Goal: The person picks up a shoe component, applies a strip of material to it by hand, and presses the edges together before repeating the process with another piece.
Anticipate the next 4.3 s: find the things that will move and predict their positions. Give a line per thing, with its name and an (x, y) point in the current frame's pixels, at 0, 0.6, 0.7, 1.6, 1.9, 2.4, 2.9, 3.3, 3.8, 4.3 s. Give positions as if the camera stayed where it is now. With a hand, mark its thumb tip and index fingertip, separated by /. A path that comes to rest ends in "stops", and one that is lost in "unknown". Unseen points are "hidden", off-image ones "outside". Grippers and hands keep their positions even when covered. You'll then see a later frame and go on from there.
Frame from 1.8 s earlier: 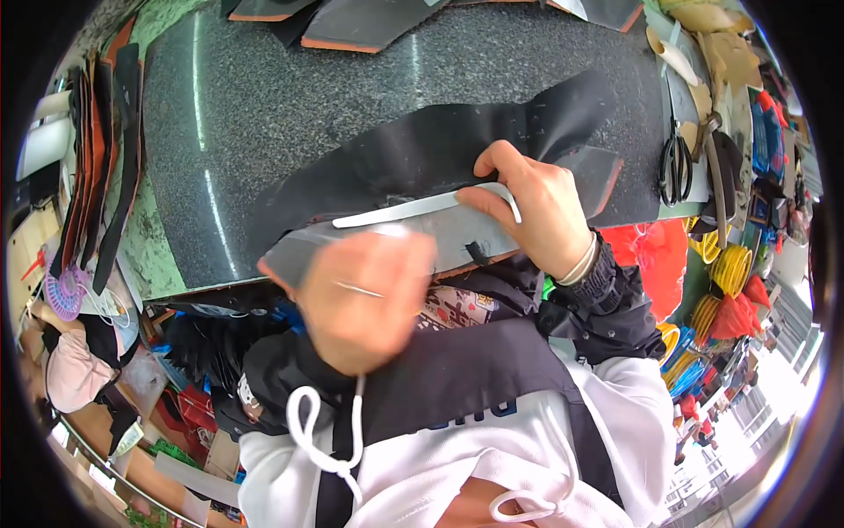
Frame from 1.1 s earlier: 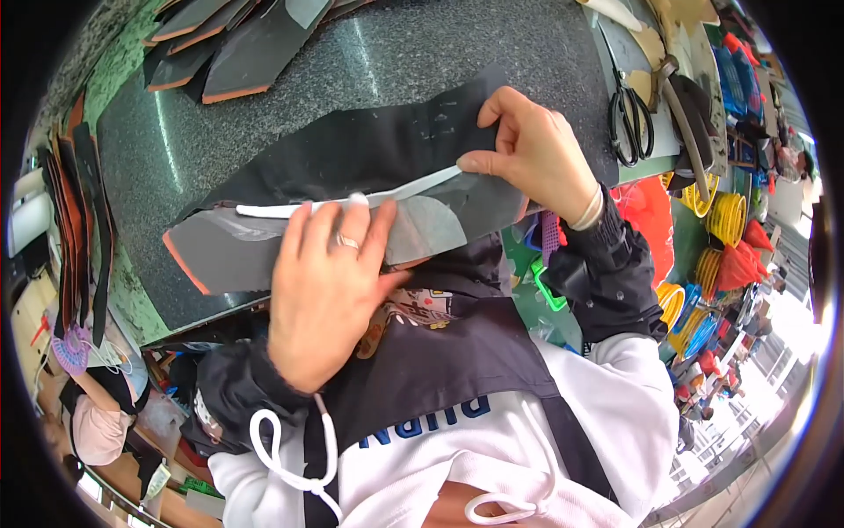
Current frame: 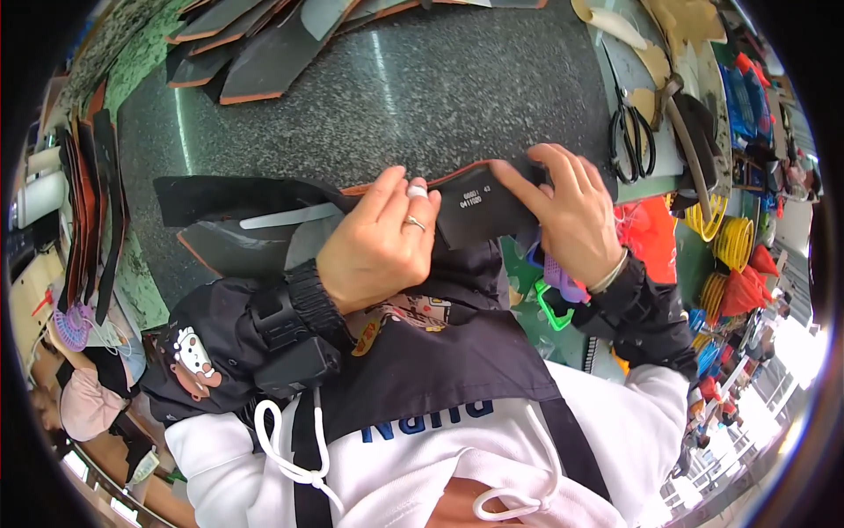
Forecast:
black and grey leather shoe upper with orange edge: (369, 211) (362, 218) (360, 226) (362, 238) (370, 233) (358, 239) (362, 234) (360, 224) (365, 230) (366, 230)
left hand: (413, 217)/(420, 193) (315, 274)/(321, 235) (320, 276)/(323, 234) (229, 251)/(233, 249) (231, 233)/(224, 236) (242, 240)/(227, 249) (281, 268)/(260, 245) (359, 273)/(359, 233) (341, 259)/(347, 227) (343, 239)/(351, 211)
right hand: (516, 202)/(479, 158) (370, 245)/(339, 204) (360, 234)/(335, 204) (377, 269)/(331, 245) (369, 273)/(316, 243) (358, 276)/(303, 243) (373, 268)/(319, 238) (425, 266)/(389, 234) (402, 263)/(377, 213) (405, 269)/(369, 231)

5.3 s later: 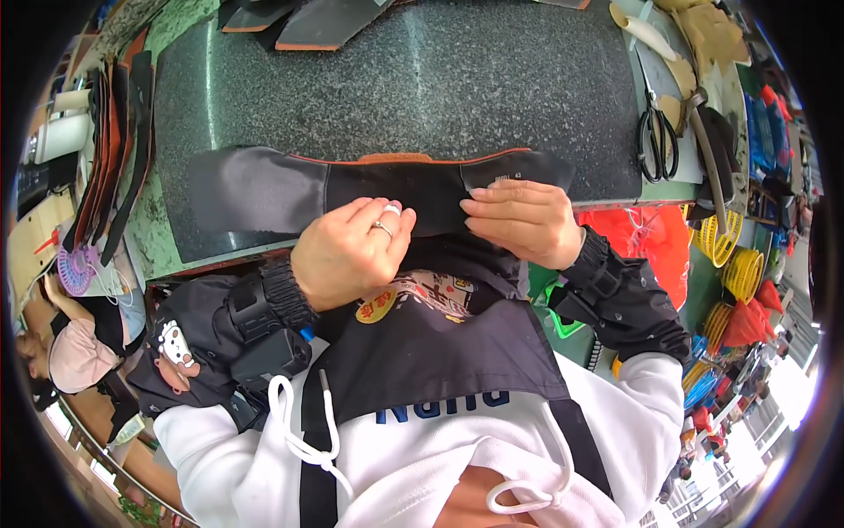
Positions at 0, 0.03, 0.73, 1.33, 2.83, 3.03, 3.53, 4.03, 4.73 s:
black and grey leather shoe upper with orange edge: (393, 194) (392, 192) (385, 191) (452, 163) (458, 172) (459, 179) (456, 177) (440, 156) (438, 163)
left hand: (380, 237)/(404, 209) (380, 238)/(403, 209) (419, 227)/(415, 206) (391, 225)/(404, 200) (372, 205)/(355, 169) (342, 204)/(326, 178) (349, 209)/(346, 170) (441, 200)/(461, 173) (350, 195)/(365, 168)
right hand: (486, 234)/(462, 205) (484, 235)/(459, 206) (486, 237)/(449, 194) (495, 207)/(466, 179) (390, 177)/(402, 170) (395, 208)/(387, 189) (433, 241)/(391, 186) (518, 233)/(511, 166) (474, 209)/(440, 139)

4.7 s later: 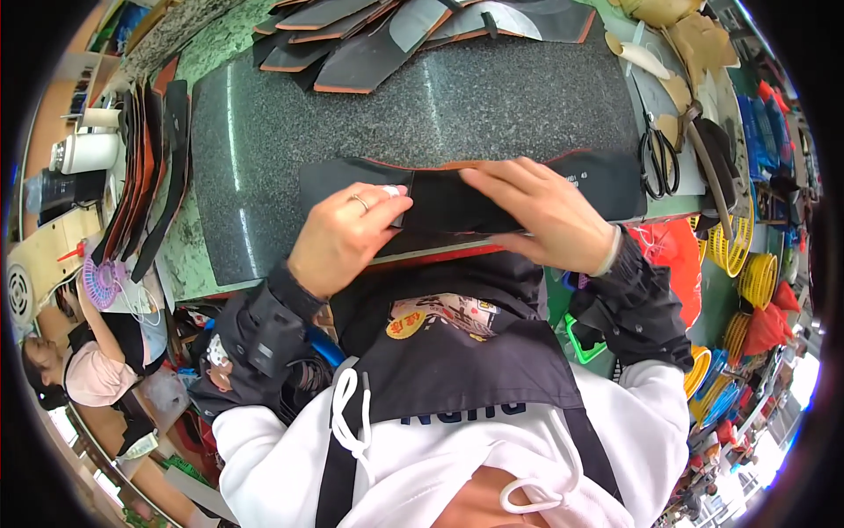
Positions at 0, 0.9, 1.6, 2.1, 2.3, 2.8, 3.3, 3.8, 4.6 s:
black and grey leather shoe upper with orange edge: (468, 198) (434, 165) (161, 172) stops
black and grey leather shoe upper with orange edge: hidden hidden outside (454, 159) (434, 165) (444, 187) (430, 192) (427, 192) (435, 192)
thin pale blue-white strip: hidden hidden hidden hidden (619, 6) (520, 210) (442, 218) (416, 204) (430, 201)
left hand: (388, 227)/(402, 202) (342, 219)/(356, 182) outside (422, 220)/(445, 199) (424, 232)/(437, 213) (462, 239)/(464, 194) (354, 221)/(355, 216) (368, 226)/(357, 220) (435, 239)/(461, 193)
right hand: (500, 239)/(470, 176) (550, 115)/(530, 78) (404, 36)/outside (635, 39)/(650, 44) (630, 18)/(638, 20) (533, 191)/(510, 186) (464, 215)/(464, 199) (456, 197)/(464, 185) (526, 178)/(531, 177)

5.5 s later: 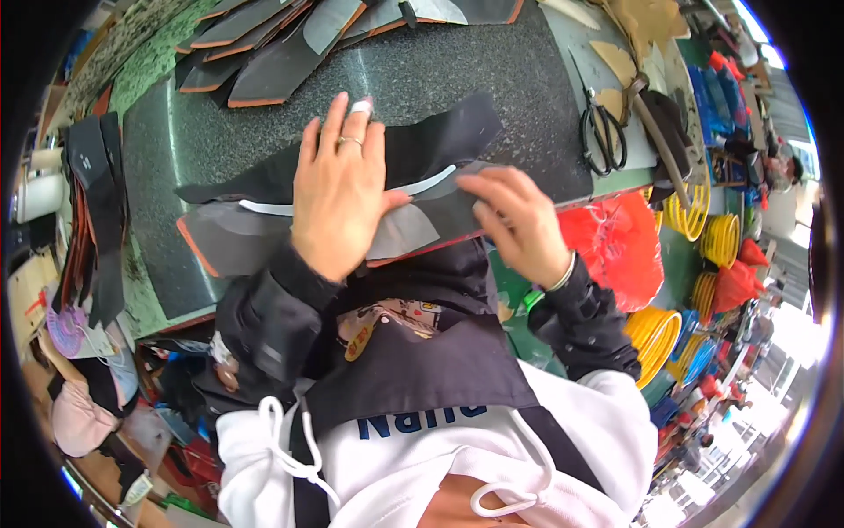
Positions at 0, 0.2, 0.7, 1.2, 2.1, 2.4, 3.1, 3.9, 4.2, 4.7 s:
black and grey leather shoe upper with orange edge: (356, 198) (359, 197) (357, 202) (369, 221) (357, 216) (337, 227) (357, 228) (348, 229) (348, 231) (333, 224)
thin pale blue-white strip: (389, 194) (394, 193) (401, 190) (287, 226) (300, 227) (297, 219) hidden hidden hidden hidden
left hand: (390, 185)/(384, 126) (396, 189)/(385, 128) (406, 196)/(399, 172) (403, 219)/(418, 191) (316, 279)/(318, 237) (314, 283)/(284, 240) (228, 236)/(226, 237) (284, 264)/(266, 238) (350, 275)/(357, 242) (328, 271)/(340, 237)
right hand: (479, 205)/(468, 174) (468, 216)/(452, 185) (463, 222)/(452, 205) (501, 174)/(487, 145) (368, 241)/(336, 205) (339, 230)/(311, 204) (351, 266)/(310, 241) (413, 270)/(357, 234) (433, 278)/(380, 241) (425, 250)/(364, 217)

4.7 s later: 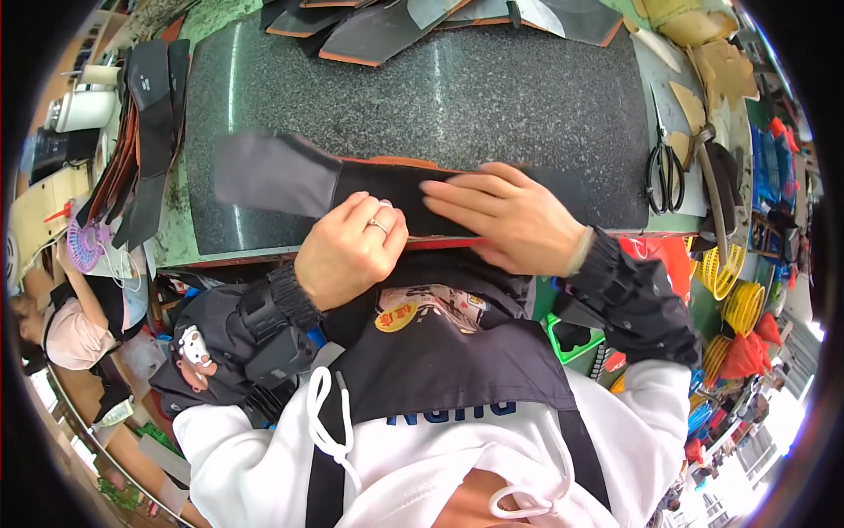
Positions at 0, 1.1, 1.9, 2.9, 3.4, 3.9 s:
black and grey leather shoe upper with orange edge: (396, 195) (177, 152) hidden hidden (162, 126) (162, 126)
black and grey leather shoe upper with orange edge: hidden hidden hidden (451, 169) (462, 178) (486, 216)
bunch of pale blue strips: hidden hidden hidden (642, 280) (761, 249) (650, 55)
left hand: (380, 241)/(400, 210) (239, 186)/(239, 161) outside (365, 183)/(382, 158) (390, 193)/(416, 174) (463, 209)/(474, 109)
right hand: (480, 243)/(429, 196) (552, 197)/(534, 176) (473, 39)/outside (647, 273)/(652, 272) (795, 265)/(788, 254) unknown

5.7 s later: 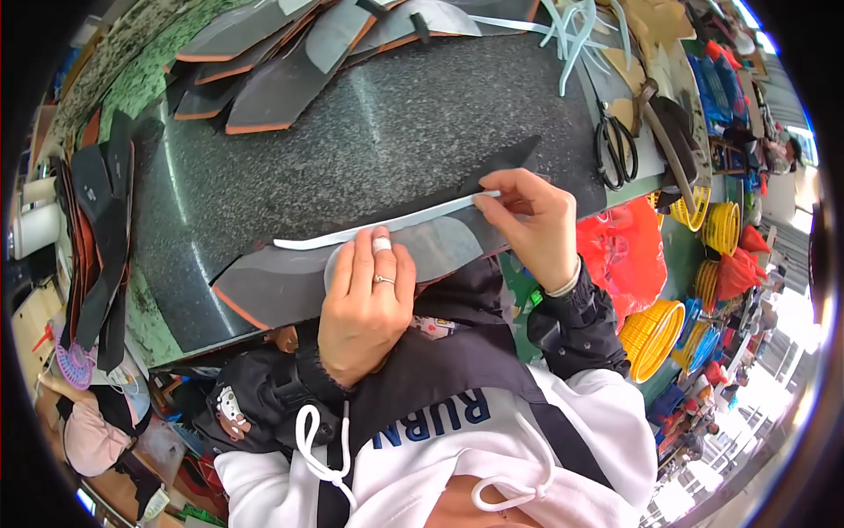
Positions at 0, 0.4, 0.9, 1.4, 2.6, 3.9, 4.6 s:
black and grey leather shoe upper with orange edge: (376, 251) (382, 236) (345, 233) (344, 228) (338, 245) (345, 258) (371, 264)
thin pale blue-white strip: (389, 226) (392, 222) (360, 234) (393, 219) (248, 241) (293, 256) hidden
left hand: (390, 274)/(390, 238) (384, 272)/(401, 226) (364, 295)/(359, 252) (387, 204)/(369, 138) (295, 293)/(297, 255) (277, 285)/(271, 259) (239, 276)/(247, 278)
right hand: (483, 199)/(487, 179) (495, 171)/(508, 154) (457, 275)/(441, 248) (451, 248)/(435, 209) (423, 275)/(387, 238) (318, 256)/(306, 231) (357, 306)/(325, 280)

